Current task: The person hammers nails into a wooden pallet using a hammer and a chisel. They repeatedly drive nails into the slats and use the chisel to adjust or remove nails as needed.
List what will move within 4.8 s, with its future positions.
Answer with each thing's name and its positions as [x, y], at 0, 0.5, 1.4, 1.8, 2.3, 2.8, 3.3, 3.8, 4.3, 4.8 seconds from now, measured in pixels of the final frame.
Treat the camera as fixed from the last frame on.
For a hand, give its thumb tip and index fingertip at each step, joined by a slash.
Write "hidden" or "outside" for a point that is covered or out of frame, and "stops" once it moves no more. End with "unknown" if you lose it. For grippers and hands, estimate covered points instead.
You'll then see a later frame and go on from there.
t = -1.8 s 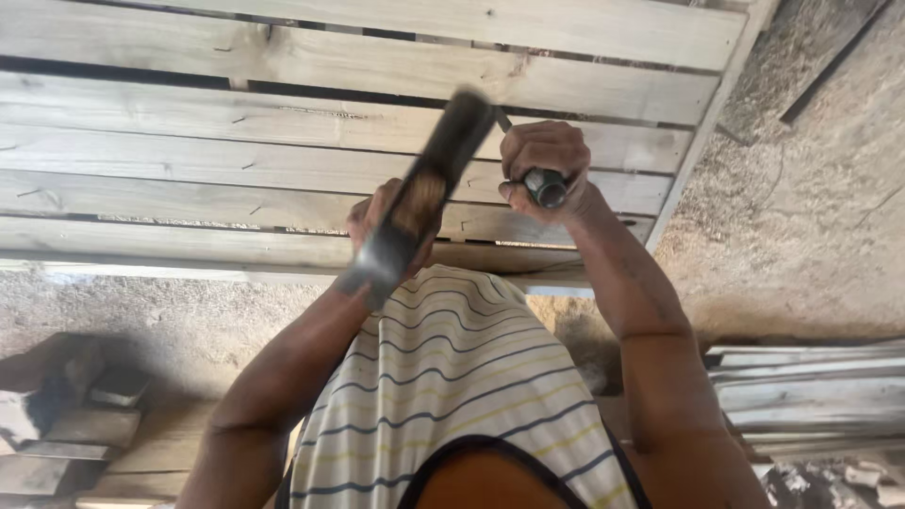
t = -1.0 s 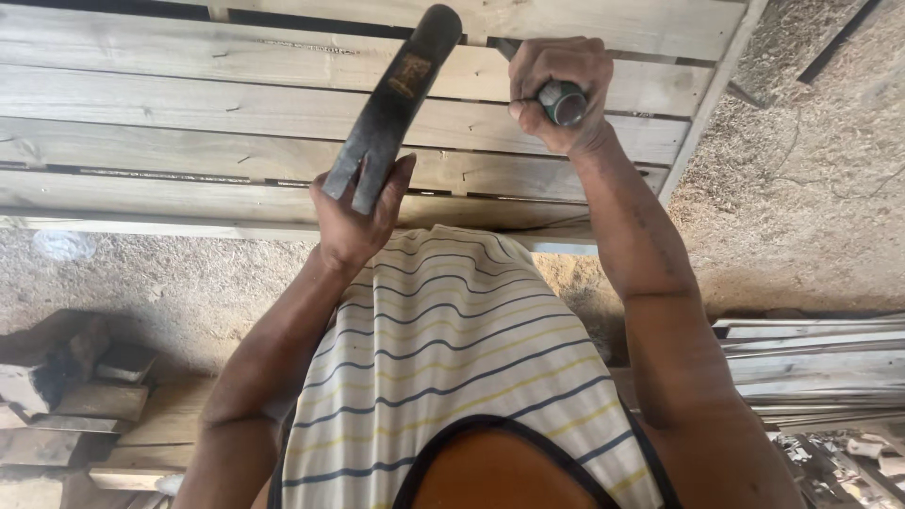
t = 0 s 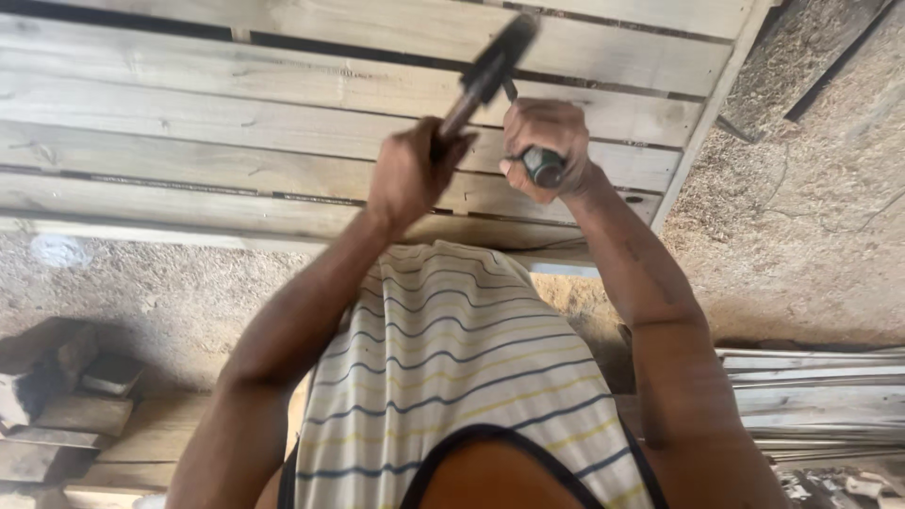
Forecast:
claw hammer with wooden handle: [478, 91] [440, 99] [417, 100] [363, 172] [361, 195] [364, 194] [366, 199] [454, 221] [444, 142] [442, 132]
green-handled chisel: [533, 144] [544, 113] [620, 123] [603, 189] [605, 154] [614, 104] [600, 116] [594, 109] [596, 91] [588, 92]
left hand: [467, 140]/[446, 137] [448, 134]/[421, 126] [409, 128]/[387, 134] [369, 213]/[348, 224] [365, 227]/[346, 240] [365, 236]/[343, 250] [373, 238]/[352, 256] [424, 229]/[411, 217] [436, 173]/[416, 178] [436, 179]/[418, 177]
right hand: [508, 143]/[521, 143] [507, 138]/[522, 138] [663, 104]/[663, 106] [658, 186]/[655, 190] [665, 146]/[655, 151] [655, 84]/[642, 83] [608, 102]/[607, 115] [583, 103]/[592, 104] [590, 82]/[597, 79] [590, 77]/[600, 74]

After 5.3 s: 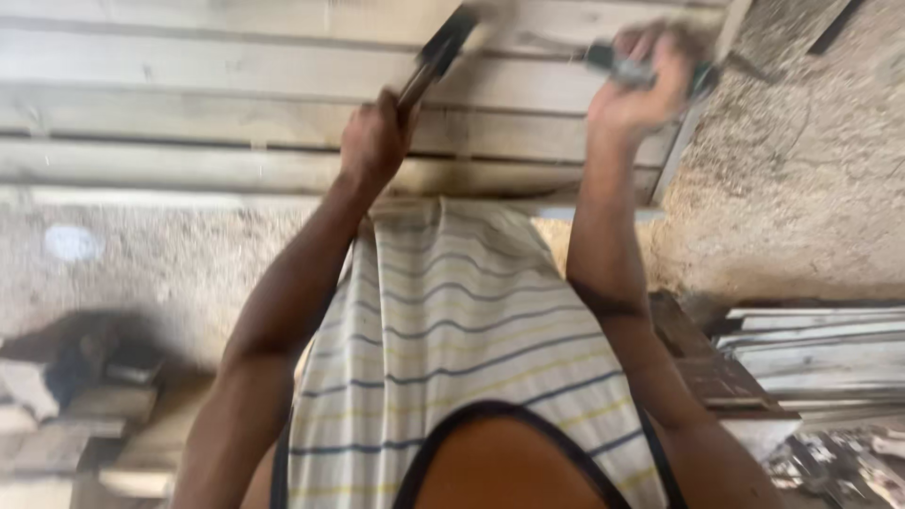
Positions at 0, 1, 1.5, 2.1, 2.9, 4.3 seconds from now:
claw hammer with wooden handle: [428, 71] [422, 119] [459, 136] [447, 128] [394, 118] [457, 149]
green-handled chisel: [622, 66] [573, 87] [578, 93] [578, 79] [603, 127] [561, 100]
left hand: [416, 116]/[393, 116] [411, 179]/[398, 191] [437, 165]/[417, 148] [433, 166]/[414, 166] [389, 156]/[362, 167] [438, 187]/[425, 168]
right hand: [666, 52]/[660, 62] [568, 81]/[572, 78] [569, 79]/[575, 72] [572, 55]/[579, 60] [651, 117]/[650, 120] [549, 88]/[551, 89]

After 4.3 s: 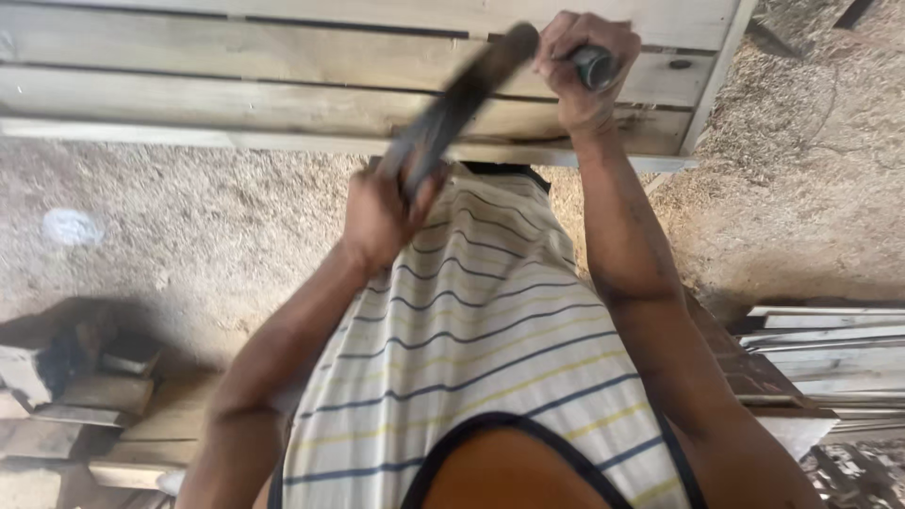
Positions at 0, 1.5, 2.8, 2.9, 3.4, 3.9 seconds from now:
claw hammer with wooden handle: [452, 113] [330, 80] [400, 89] [396, 93] [435, 93] [405, 176]
green-handled chisel: [568, 57] [619, 115] [586, 114] [568, 104] [564, 114] [565, 105]
left hand: [431, 155]/[419, 134] [337, 140]/[316, 158] [393, 153]/[371, 166] [400, 159]/[383, 164] [417, 152]/[401, 161] [423, 150]/[409, 147]
right hand: [555, 43]/[557, 44] [667, 115]/[667, 118] [566, 103]/[582, 99] [555, 101]/[570, 100] [552, 100]/[566, 94] [544, 97]/[550, 100]

